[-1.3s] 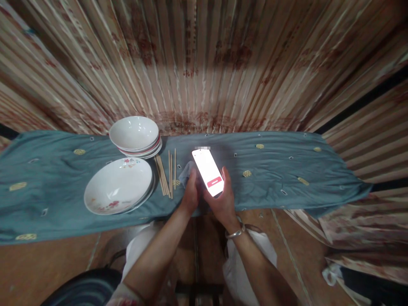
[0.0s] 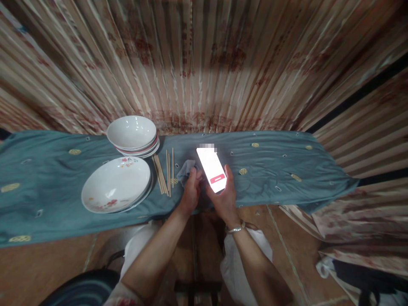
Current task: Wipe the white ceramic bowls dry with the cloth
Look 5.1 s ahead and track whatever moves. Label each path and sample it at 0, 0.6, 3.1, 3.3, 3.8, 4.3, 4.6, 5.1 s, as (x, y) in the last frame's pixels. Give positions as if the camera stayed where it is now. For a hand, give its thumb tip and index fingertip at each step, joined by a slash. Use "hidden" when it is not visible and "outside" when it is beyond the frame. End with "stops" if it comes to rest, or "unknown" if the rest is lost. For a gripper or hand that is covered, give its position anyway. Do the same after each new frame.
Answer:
smartphone: (211, 169) (214, 169) (309, 165) (313, 170) stops
small light blue cloth: (185, 173) (185, 173) (185, 173) (185, 173) (185, 173) (181, 181) stops
left hand: (195, 166)/(212, 169) (196, 166)/(213, 170) (193, 167)/(209, 171) (192, 168)/(207, 172) (181, 171)/(190, 170) (162, 166)/(164, 159) (154, 161)/(156, 153) (152, 165)/(161, 159)

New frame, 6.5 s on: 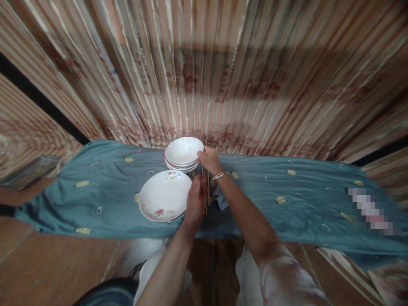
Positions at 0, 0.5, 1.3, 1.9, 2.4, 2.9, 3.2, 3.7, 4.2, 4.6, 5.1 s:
small light blue cloth: (221, 199) (221, 199) (226, 200) (247, 176) (238, 177) (230, 180) (232, 174) (226, 178) (229, 192) (234, 181) (233, 176)
white ceramic bowl with flower pattern: (185, 150) (209, 160) (224, 169) (223, 168) (231, 175) (233, 176) (236, 179) (240, 181) (236, 179) (237, 180) (239, 182)
left hand: (196, 179)/(201, 175) (199, 176)/(206, 171) (213, 178)/(212, 174) (212, 177)/(212, 172) (223, 184)/(221, 180) (227, 186)/(220, 178) (230, 188)/(220, 179) (230, 189)/(224, 180) (228, 188)/(218, 178) (230, 188)/(220, 178) (232, 189)/(225, 181)
right hand: (200, 153)/(198, 154) (225, 167)/(220, 163) (237, 184)/(236, 174) (248, 180)/(244, 171) (242, 180)/(240, 170) (234, 183)/(232, 178) (237, 179)/(235, 170) (232, 184)/(225, 173) (235, 191)/(229, 195) (238, 184)/(233, 188) (241, 181)/(233, 173)

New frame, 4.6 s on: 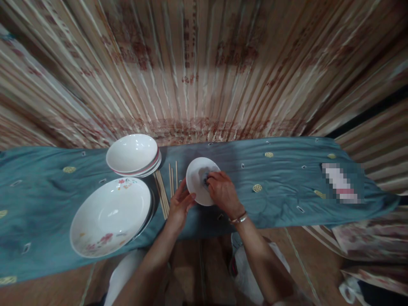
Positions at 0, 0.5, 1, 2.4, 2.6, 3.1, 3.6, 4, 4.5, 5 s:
small light blue cloth: (207, 178) (204, 173) (198, 171) (211, 191) (211, 179) (204, 174) (196, 172) (192, 181) (202, 195) (211, 197)
left hand: (196, 193)/(188, 178) (198, 193)/(193, 181) (198, 193)/(197, 183) (198, 195)/(192, 182) stops
right hand: (209, 183)/(205, 187) (211, 179)/(202, 170) (203, 181)/(194, 170) (215, 186)/(214, 194) (216, 180)/(212, 186) (211, 178)/(203, 169) (200, 182)/(193, 169) (199, 187)/(189, 182) (203, 194)/(199, 198) (214, 194)/(213, 204)

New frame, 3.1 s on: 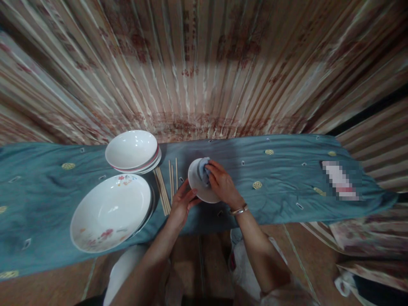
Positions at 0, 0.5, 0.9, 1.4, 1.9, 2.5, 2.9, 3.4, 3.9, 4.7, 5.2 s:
small light blue cloth: (204, 171) (196, 169) (192, 177) (202, 192) (211, 193) (201, 174) (198, 185) (210, 190) (218, 178) (201, 164) (192, 179)
right hand: (211, 175)/(203, 166) (200, 179)/(193, 165) (199, 183)/(189, 179) (203, 190)/(199, 194) (214, 191)/(213, 200) (206, 184)/(198, 178) (201, 190)/(194, 192) (212, 195)/(211, 201) (219, 182)/(215, 184) (201, 173)/(195, 161) (198, 181)/(188, 181)

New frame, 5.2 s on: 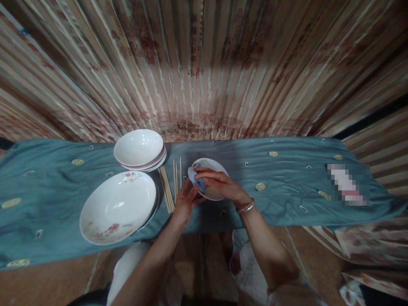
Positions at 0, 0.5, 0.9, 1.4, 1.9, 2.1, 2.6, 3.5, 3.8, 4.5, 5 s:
small light blue cloth: (196, 178) (207, 192) (218, 197) (223, 174) (218, 169) (207, 171) (213, 192) (214, 192) (217, 193) (226, 194) (233, 176)
white ceramic bowl with flower pattern: (210, 179) (210, 180) (213, 182) (212, 182) (211, 181) (212, 181) (212, 181) (211, 178) (212, 180) (216, 189) (216, 195)
left hand: (200, 185)/(196, 176) (193, 182)/(195, 175) (201, 187)/(196, 175) (203, 187)/(197, 175) (202, 186)/(196, 175) (201, 186)/(196, 174) (201, 185)/(196, 174) (199, 183)/(196, 174) (198, 185)/(195, 175) (209, 195)/(212, 183) (209, 195)/(208, 199)
right hand: (202, 179)/(193, 180) (209, 189)/(204, 194) (215, 192)/(220, 204) (215, 185)/(212, 188) (207, 182)/(202, 177) (204, 182)/(199, 182) (209, 184)/(205, 186) (211, 206)/(203, 192) (212, 204)/(206, 196) (224, 205)/(217, 197) (238, 180)/(233, 171)

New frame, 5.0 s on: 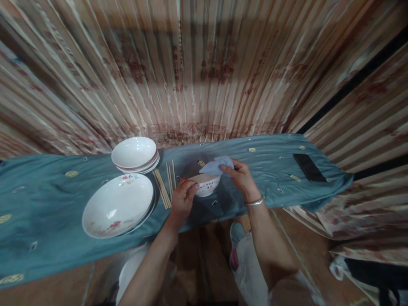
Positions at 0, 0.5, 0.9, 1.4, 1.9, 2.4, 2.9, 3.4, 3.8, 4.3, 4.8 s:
small light blue cloth: (217, 166) (198, 167) (203, 165) (206, 163) (197, 165) (198, 167) (199, 160) (204, 166) (209, 166) (207, 176) (204, 181)
white ceramic bowl with flower pattern: (205, 184) (190, 179) (193, 180) (197, 180) (194, 181) (191, 182) (193, 179) (189, 177) stops
left hand: (199, 184)/(199, 188) (183, 178)/(184, 180) (185, 182)/(184, 183) (186, 181)/(189, 181) unknown
right hand: (221, 167)/(217, 162) (189, 185)/(187, 166) (206, 171)/(201, 158) (210, 166)/(204, 157) (198, 175)/(192, 160) (192, 185)/(181, 173) (203, 167)/(195, 159) (207, 168)/(203, 162) (211, 169)/(207, 162) (203, 186)/(208, 172) (193, 206)/(193, 185)

